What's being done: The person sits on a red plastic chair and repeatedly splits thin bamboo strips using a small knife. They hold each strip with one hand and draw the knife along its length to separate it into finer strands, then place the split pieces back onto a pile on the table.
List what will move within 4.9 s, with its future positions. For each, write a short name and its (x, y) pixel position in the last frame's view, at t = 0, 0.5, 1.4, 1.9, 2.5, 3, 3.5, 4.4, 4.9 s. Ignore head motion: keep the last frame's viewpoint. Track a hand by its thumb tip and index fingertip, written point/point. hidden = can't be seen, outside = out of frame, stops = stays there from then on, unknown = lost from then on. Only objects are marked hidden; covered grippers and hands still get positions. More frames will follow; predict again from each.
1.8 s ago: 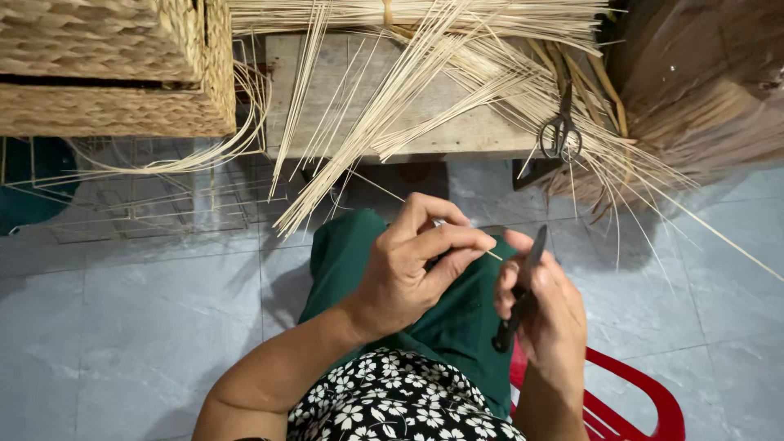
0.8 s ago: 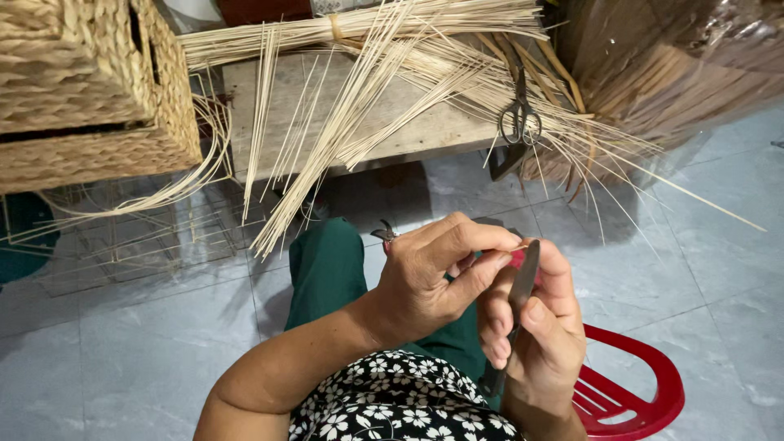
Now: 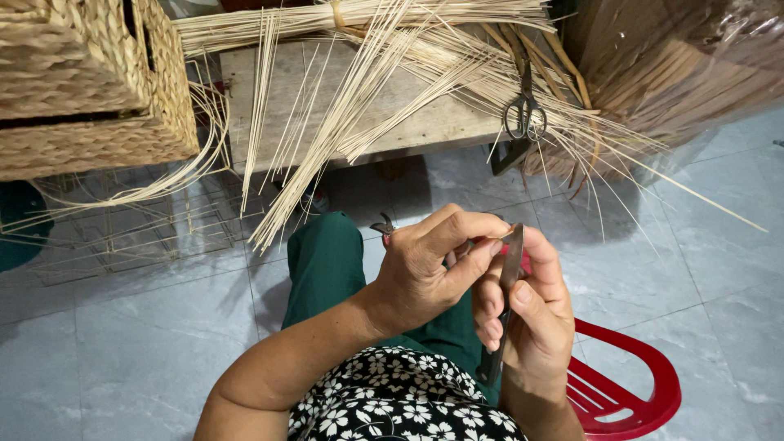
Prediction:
small black-handled knife: (505, 300) (492, 293) (478, 283) (468, 282) (460, 272) (485, 268) (490, 267) (495, 265) (497, 266)
thin bamboo strip: (435, 247) (427, 243) (423, 234) (429, 227) (388, 217) (232, 121) (284, 107) (294, 114) hidden
left hand: (495, 243)/(498, 225) (476, 236)/(483, 219) (448, 232)/(451, 212) (441, 239)/(444, 194) (348, 214)/(343, 207) (169, 132)/(168, 121) (237, 155)/(238, 153) (276, 182)/(271, 173) (348, 197)/(350, 194)
right hand: (526, 286)/(519, 230) (510, 278)/(506, 225) (487, 262)/(481, 212) (464, 259)/(462, 218) (450, 237)/(448, 209) (478, 237)/(479, 215) (486, 238)/(483, 219) (493, 237)/(485, 220) (496, 240)/(489, 224)

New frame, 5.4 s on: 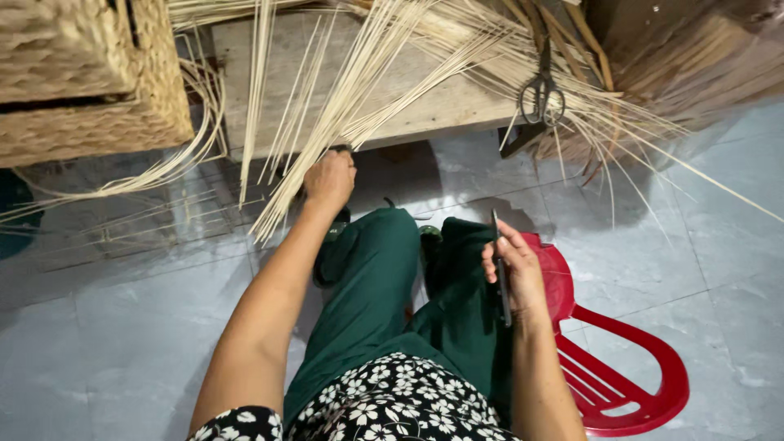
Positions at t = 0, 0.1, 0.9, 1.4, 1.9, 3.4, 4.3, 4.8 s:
small black-handled knife: (501, 267) (499, 268) (496, 267) (496, 267) (506, 254) (505, 281) (504, 276) (482, 268)
thin bamboo strip: hidden (420, 92) (431, 96) (411, 150) (519, 212) (455, 117) hidden hidden
thin bamboo strip: hidden hidden hidden hidden hidden hidden (446, 110) (474, 228)
left hand: (352, 172)/(345, 166) (363, 161)/(351, 149) (366, 141)/(362, 134) (402, 177)/(400, 173) (423, 308)/(423, 304) (375, 158)/(372, 153) (374, 145)/(367, 143) (390, 232)/(383, 224)
right hand: (502, 240)/(494, 222) (498, 240)/(490, 223) (498, 240)/(486, 223) (496, 236)/(481, 225) (503, 220)/(496, 220) (509, 241)/(502, 233) (505, 242)/(498, 233) (472, 252)/(477, 225)

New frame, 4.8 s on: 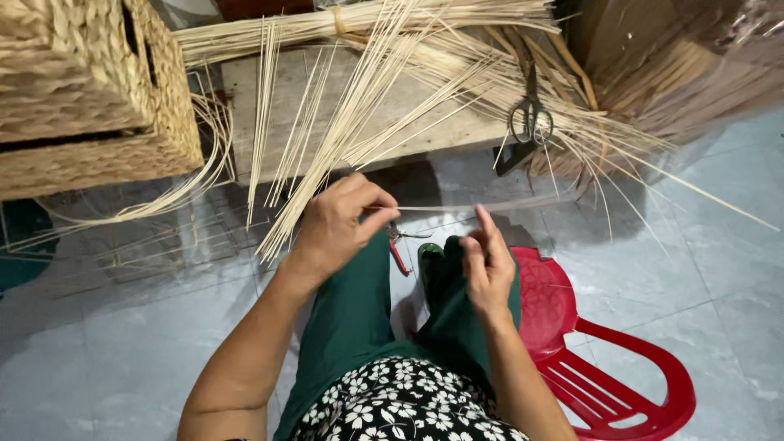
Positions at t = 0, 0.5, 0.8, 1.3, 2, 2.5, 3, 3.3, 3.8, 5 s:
small black-handled knife: (480, 255) (465, 261) (483, 288) (483, 294) stops
thin bamboo strip: (472, 208) (444, 222) (459, 226) (466, 232) (471, 232) stops
left hand: (395, 212)/(388, 204) (443, 228)/(445, 211) (459, 235)/(461, 217) (466, 240)/(473, 220) (471, 239)/(478, 220) stops
right hand: (471, 240)/(476, 215) (471, 240)/(452, 224) (497, 256)/(485, 210) (500, 259)/(485, 223) (498, 260)/(490, 223) stops

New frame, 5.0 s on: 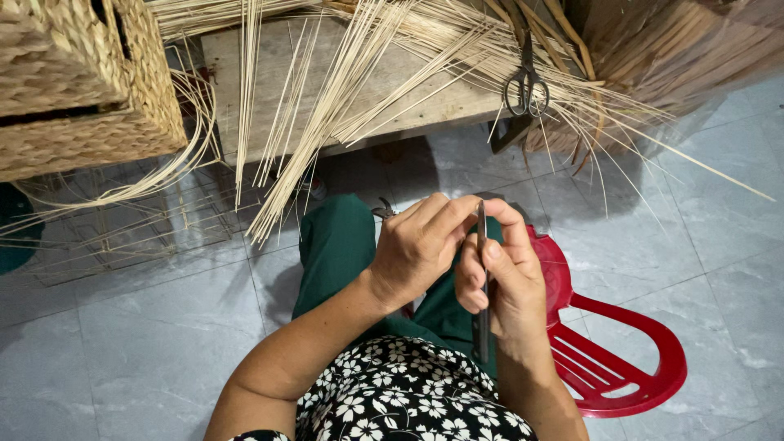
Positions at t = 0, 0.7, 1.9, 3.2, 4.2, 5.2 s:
small black-handled knife: (483, 279) (484, 280) (477, 272) (471, 260) (472, 253) (476, 261)
left hand: (468, 220)/(474, 200) (471, 222)/(478, 204) (456, 215)/(468, 195) (452, 210)/(464, 194) (454, 210)/(462, 199) (451, 220)/(461, 206)
right hand: (493, 241)/(484, 206) (497, 246)/(486, 207) (488, 229)/(479, 201) (478, 218)/(469, 196) (478, 214)/(466, 199) (479, 221)/(471, 207)

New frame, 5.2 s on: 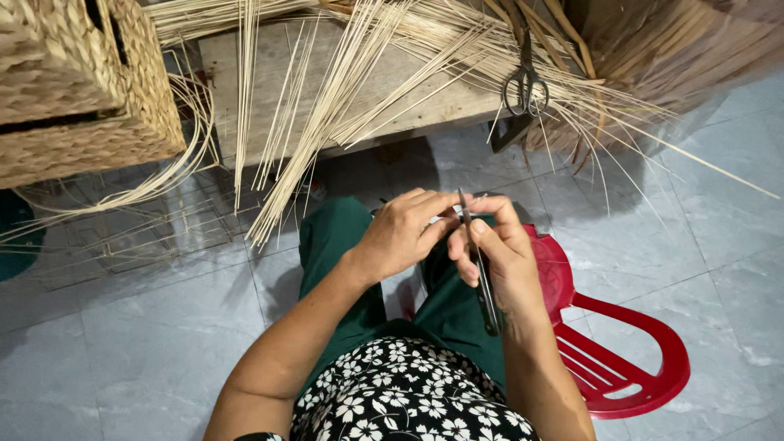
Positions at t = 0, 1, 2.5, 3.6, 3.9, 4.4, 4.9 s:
small black-handled knife: (477, 261) (473, 280) (489, 265) (533, 249) (464, 272) (470, 269) (462, 268)
thin bamboo strip: (456, 213) (545, 149) (459, 234) (510, 197) (508, 183) (485, 202) (477, 205)
left hand: (451, 220)/(461, 206) (439, 256)/(437, 270) (425, 261)/(431, 261) (416, 248)/(420, 250) (425, 243)/(428, 246) (418, 253)/(418, 253) (404, 254)/(404, 254)
right hand: (480, 221)/(471, 207) (465, 252)/(471, 223) (484, 222)/(474, 200) (529, 210)/(520, 176) (449, 240)/(434, 220) (462, 230)/(447, 221) (447, 236)/(430, 229)

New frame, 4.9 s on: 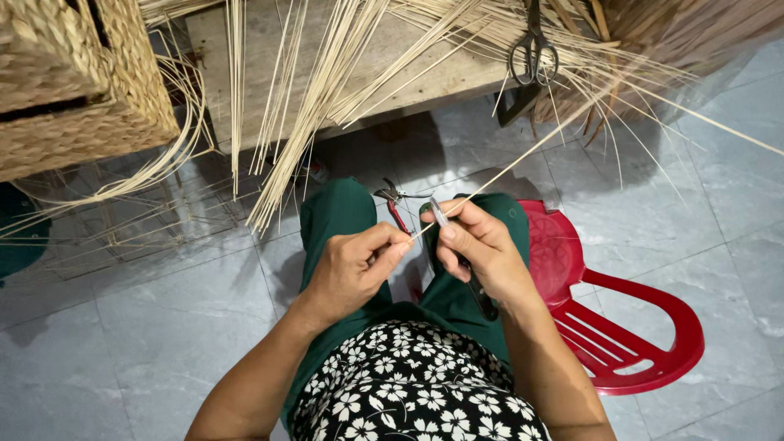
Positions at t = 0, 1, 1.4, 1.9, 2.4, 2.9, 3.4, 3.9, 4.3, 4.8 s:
small black-handled knife: (463, 258) (469, 253) (457, 259) (455, 262) (520, 238) (463, 256) (470, 261) (451, 259) (475, 239) (542, 213)
thin bamboo strip: (478, 192) (466, 199) (466, 202) (450, 213) (442, 231) (450, 213) (429, 207) (419, 226) (413, 232) (378, 216)
left hand: (403, 246)/(403, 245) (389, 256)/(390, 252) (417, 236)/(423, 228) (411, 251)/(414, 242) (391, 263)/(395, 255) (390, 247)/(402, 236) (389, 234)/(396, 233) (400, 237)/(403, 232) (387, 246)/(391, 242) (356, 237)/(367, 234)
right hand: (446, 226)/(429, 218) (457, 216)/(439, 205) (438, 231)/(423, 224) (443, 230)/(429, 228) (509, 191)/(494, 187) (447, 224)/(428, 208) (460, 219)/(444, 188) (438, 226)/(419, 218) (461, 205)/(445, 199) (551, 165)/(539, 144)

